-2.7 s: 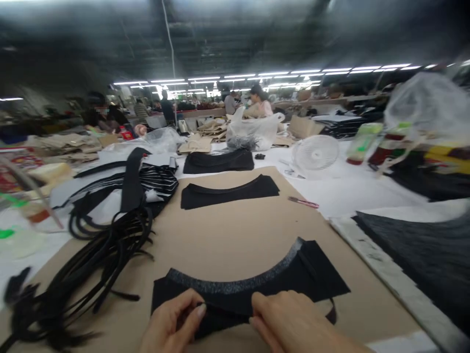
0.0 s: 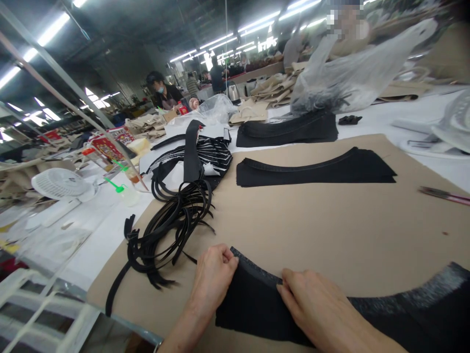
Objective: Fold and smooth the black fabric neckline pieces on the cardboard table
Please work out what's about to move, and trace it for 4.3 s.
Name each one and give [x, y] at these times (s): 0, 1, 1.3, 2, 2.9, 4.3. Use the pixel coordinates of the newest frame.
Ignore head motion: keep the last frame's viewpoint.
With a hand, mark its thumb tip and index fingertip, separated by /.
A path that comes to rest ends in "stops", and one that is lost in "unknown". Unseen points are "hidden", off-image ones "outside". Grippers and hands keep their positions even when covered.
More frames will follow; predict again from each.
thin black strip: [342, 310] [347, 312] [348, 314] [348, 311] [349, 316] [350, 316]
left hand: [233, 260]/[233, 267] [238, 288]/[264, 281] [261, 309]/[286, 290] [265, 317]/[292, 293] [311, 342]/[339, 316] [368, 344]/[386, 321]
right hand: [284, 281]/[287, 297] [284, 282]/[292, 293] [280, 281]/[291, 288] [331, 303]/[347, 328] [343, 306]/[350, 317] [428, 324]/[435, 319]

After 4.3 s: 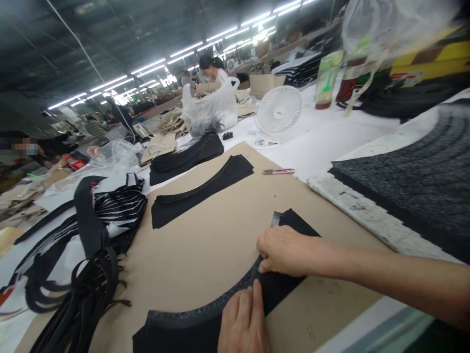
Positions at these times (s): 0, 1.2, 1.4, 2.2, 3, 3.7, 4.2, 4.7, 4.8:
thin black strip: [234, 299] [234, 299] [237, 296] [251, 284] [253, 281] [254, 280] [246, 286] stops
left hand: [250, 310]/[256, 282] [256, 293]/[261, 272] [264, 282]/[267, 263] [277, 271]/[275, 250] [279, 268]/[274, 250] [279, 267]/[275, 249] [283, 272]/[277, 249] [157, 323]/[172, 292] [148, 330]/[161, 301]
right hand: [265, 269]/[270, 261] [275, 243]/[279, 237] [274, 242]/[276, 230] [282, 222]/[274, 220] [282, 219]/[275, 220] [278, 218]/[282, 221] [295, 239]/[281, 236] [232, 299]/[218, 285] [209, 314]/[197, 301]

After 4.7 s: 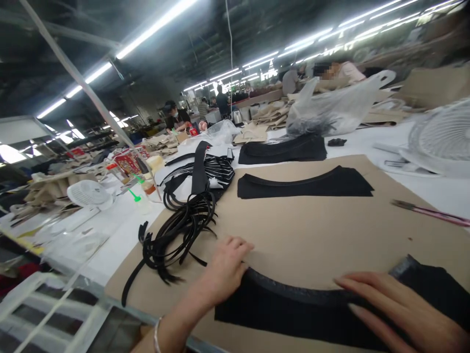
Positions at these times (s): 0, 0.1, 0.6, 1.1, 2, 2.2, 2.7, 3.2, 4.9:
black fabric neckline piece: [327, 319] [327, 319] [327, 319] [327, 319] [325, 322] [325, 323] [323, 318] [330, 317] [337, 319]
left hand: [247, 264]/[261, 252] [237, 264]/[249, 253] [235, 269]/[238, 264] [236, 262]/[242, 263] [234, 262]/[240, 265] [234, 265]/[239, 264] [222, 263]/[234, 262] [221, 271]/[232, 262] [220, 275]/[231, 263]
right hand: [331, 302]/[314, 279] [299, 293]/[285, 274] [247, 276]/[245, 269] [250, 270]/[244, 266] [257, 279]/[242, 272] [256, 282]/[243, 272] [254, 277]/[241, 271] [243, 275]/[233, 263] [242, 273]/[230, 260]

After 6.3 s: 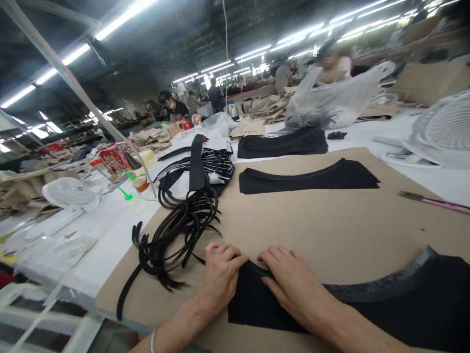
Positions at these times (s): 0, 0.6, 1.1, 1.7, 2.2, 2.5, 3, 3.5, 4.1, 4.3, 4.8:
black fabric neckline piece: [338, 311] [335, 311] [336, 312] [335, 316] [334, 317] [334, 317] [333, 316] [332, 316] [333, 316] stops
left hand: [238, 262]/[254, 261] [235, 269]/[251, 261] [237, 271]/[252, 266] [256, 278]/[271, 273] [264, 280]/[279, 285] [266, 278]/[280, 284] [267, 280]/[280, 283] [270, 281]/[282, 290] [257, 306]/[279, 285] [264, 305]/[283, 282] [261, 305]/[278, 283]
right hand: [268, 276]/[260, 269] [267, 276]/[262, 271] [270, 281]/[268, 273] [278, 283]/[274, 279] [293, 288]/[286, 287] [295, 288]/[285, 287] [296, 286]/[287, 286] [293, 287]/[286, 293] [299, 298]/[286, 298] [300, 301]/[285, 298] [305, 306]/[285, 299]

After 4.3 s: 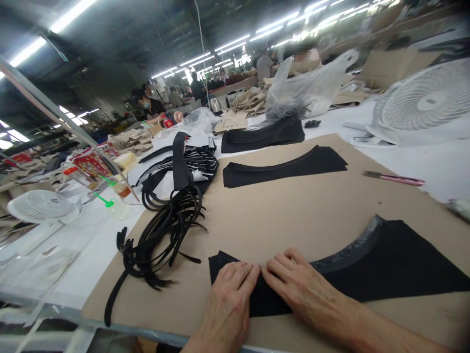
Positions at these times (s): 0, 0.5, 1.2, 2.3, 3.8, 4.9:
black fabric neckline piece: [303, 289] [304, 291] [307, 290] [309, 292] [305, 295] [311, 295]
left hand: [244, 289]/[261, 265] [241, 288]/[256, 267] [261, 282]/[271, 269] [269, 282]/[290, 279] [264, 301]/[277, 276] [270, 309]/[280, 278]
right hand: [277, 280]/[264, 279] [281, 283]/[264, 280] [290, 277]/[280, 270] [300, 278]/[293, 283] [307, 291]/[291, 287] [318, 288]/[293, 292]

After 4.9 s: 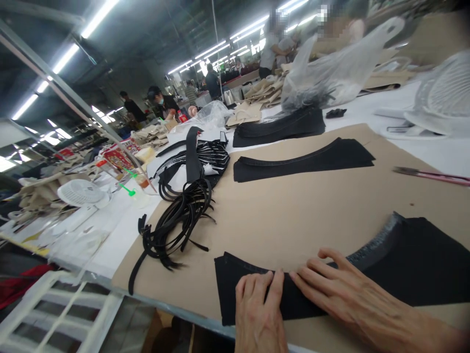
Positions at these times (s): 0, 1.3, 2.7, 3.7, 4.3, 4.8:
black fabric neckline piece: [316, 292] [309, 293] [318, 304] stops
left hand: [273, 300]/[284, 273] [253, 302]/[260, 276] [291, 281]/[308, 288] [259, 275]/[271, 264] [282, 278]/[293, 267] [322, 294]/[340, 293]
right hand: [323, 286]/[296, 287] [315, 280]/[293, 271] [331, 290]/[321, 298] [335, 300]/[309, 290] [351, 303]/[337, 283] [366, 301]/[359, 294]

